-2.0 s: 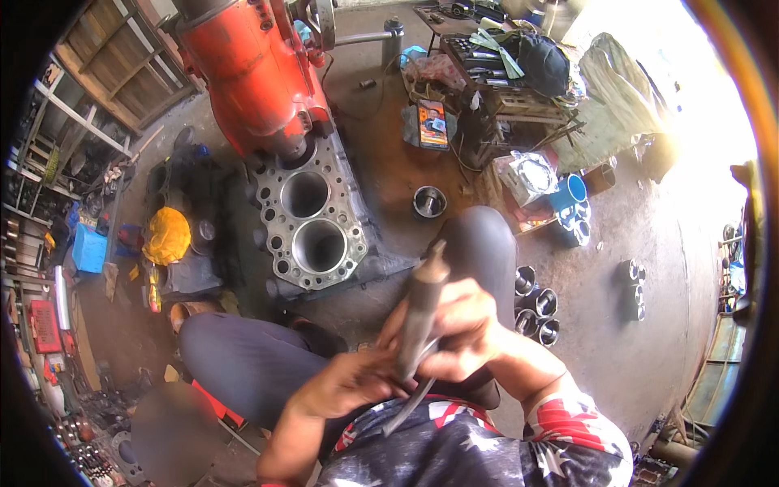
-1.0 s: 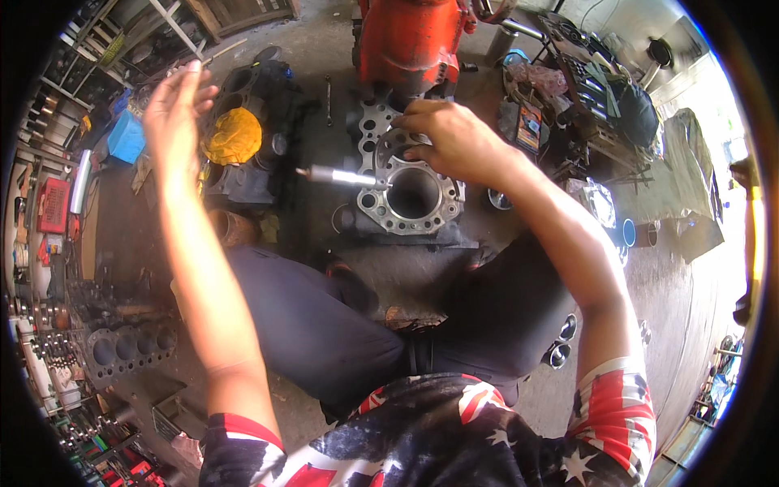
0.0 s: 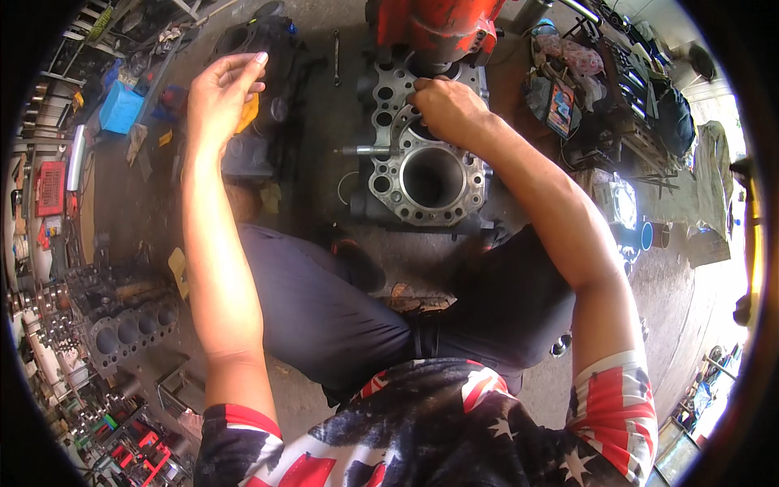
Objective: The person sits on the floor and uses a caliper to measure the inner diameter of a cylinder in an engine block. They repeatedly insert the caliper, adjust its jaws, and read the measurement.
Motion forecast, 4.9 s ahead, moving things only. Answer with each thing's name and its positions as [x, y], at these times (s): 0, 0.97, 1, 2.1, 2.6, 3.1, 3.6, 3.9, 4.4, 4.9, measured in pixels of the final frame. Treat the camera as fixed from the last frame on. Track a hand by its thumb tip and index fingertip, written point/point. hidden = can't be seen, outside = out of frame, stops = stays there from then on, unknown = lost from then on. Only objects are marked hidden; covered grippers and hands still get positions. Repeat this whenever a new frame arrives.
steel spring caliper: hidden hidden hidden hidden [609, 158] [659, 242] [545, 344] [511, 340] [518, 345] [466, 265]
left hand: [262, 60]/[258, 59] [195, 62]/[196, 61] [174, 72]/[175, 69] [216, 257]/[204, 235] [225, 252]/[206, 229] [439, 282]/[416, 218] [515, 364]/[534, 315] [482, 371]/[500, 316] [413, 388]/[444, 296] [444, 301]/[439, 281]
right hand: [429, 119]/[417, 104] [442, 119]/[434, 82] [460, 120]/[455, 79] [605, 153]/[618, 164] [602, 151]/[608, 163] [670, 266]/[680, 247] [572, 379]/[593, 340] [536, 376]/[534, 361] [555, 359]/[562, 347] [478, 291]/[473, 288]

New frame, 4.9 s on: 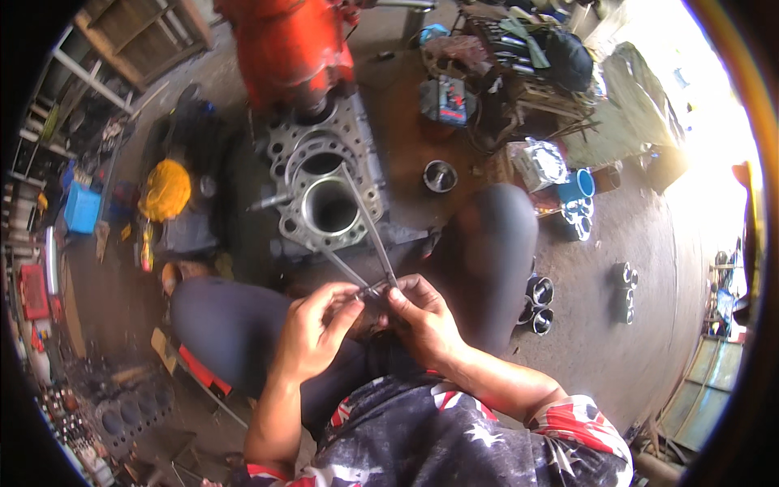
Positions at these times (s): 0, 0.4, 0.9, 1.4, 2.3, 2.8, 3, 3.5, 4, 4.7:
steel spring caliper: [372, 270] [350, 263] [346, 253] stops
left hand: [357, 307]/[353, 291] [338, 290]/[334, 286] [339, 270]/[338, 285] [340, 267]/[339, 282] stops
right hand: [393, 291]/[391, 290] [354, 290]/[356, 251] [345, 276]/[353, 258] stops

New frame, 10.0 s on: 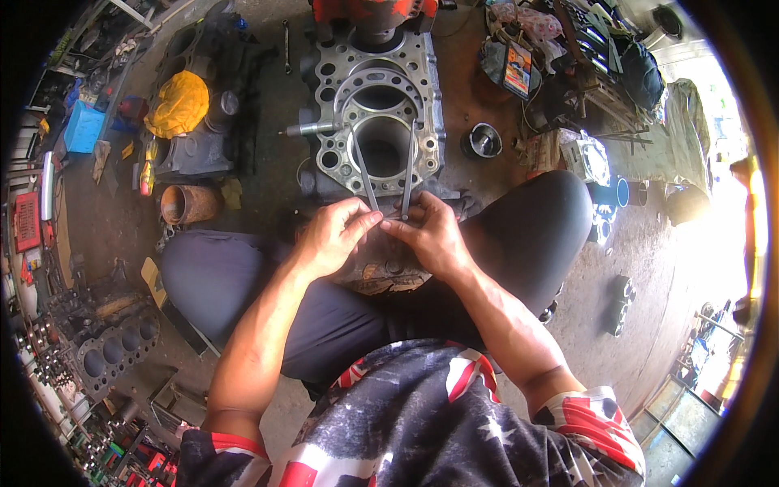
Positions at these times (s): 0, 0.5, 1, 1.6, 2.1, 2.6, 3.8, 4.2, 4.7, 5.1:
steel spring caliper: [389, 205] [390, 205] [399, 186] [380, 95] [378, 89] stops
left hand: [379, 215]/[369, 228] [379, 214]/[369, 227] [385, 190]/[374, 209] [368, 93]/[362, 119] [366, 87]/[360, 112] stops
right hand: [385, 224]/[395, 209] [385, 224]/[395, 209] [391, 202]/[403, 188] [373, 105]/[384, 102] [371, 98]/[384, 98] stops

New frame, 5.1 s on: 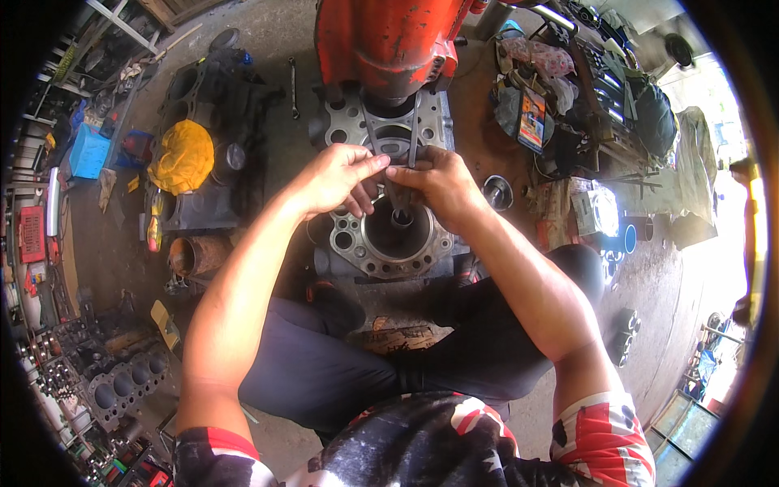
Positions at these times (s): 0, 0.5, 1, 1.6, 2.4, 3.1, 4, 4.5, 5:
steel spring caliper: [394, 158] [395, 159] [394, 158] [395, 158] [435, 219] [456, 255] [476, 243] [393, 270] [389, 253]
left hand: [385, 158]/[377, 179] [386, 160]/[378, 180] [386, 159]/[378, 179] [387, 156]/[377, 181] [371, 126]/[346, 141] [429, 139]/[402, 143] [432, 134]/[442, 135] [286, 153]/[346, 108] [244, 114]/[234, 95]
right hand: [391, 170]/[399, 164] [392, 171]/[399, 163] [393, 171]/[400, 164] [393, 169]/[401, 160] [433, 230]/[436, 219] [459, 282]/[458, 258] [482, 273]/[472, 237] [406, 300]/[391, 260] [394, 279]/[392, 248]

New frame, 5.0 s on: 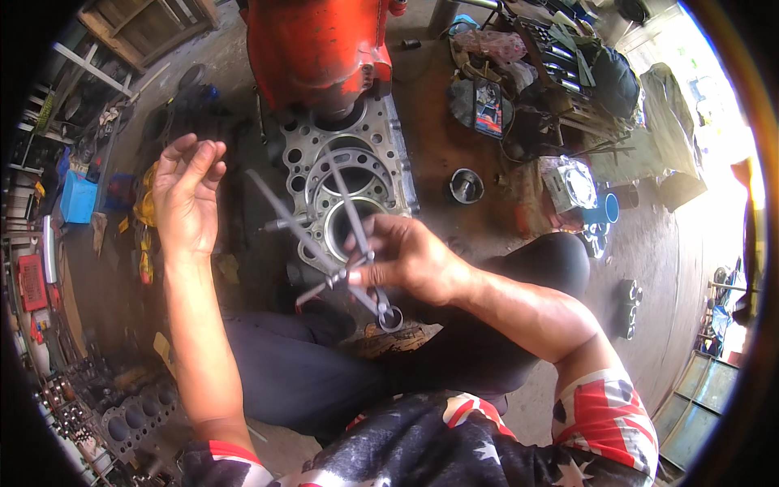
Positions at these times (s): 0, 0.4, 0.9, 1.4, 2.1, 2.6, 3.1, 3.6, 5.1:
steel spring caliper: [343, 254] [354, 213] [349, 169] stops
left hand: [202, 149]/[193, 133] [305, 175]/[306, 203] [340, 172]/[337, 195] [342, 168]/[338, 192] [339, 167]/[338, 187] [338, 167]/[336, 188] [339, 168]/[334, 191] [338, 167]/[336, 189] [341, 167]/[340, 187]
right hand: [349, 278]/[347, 250] [350, 222]/[356, 208] [347, 185]/[358, 173] [346, 176]/[356, 170] stops

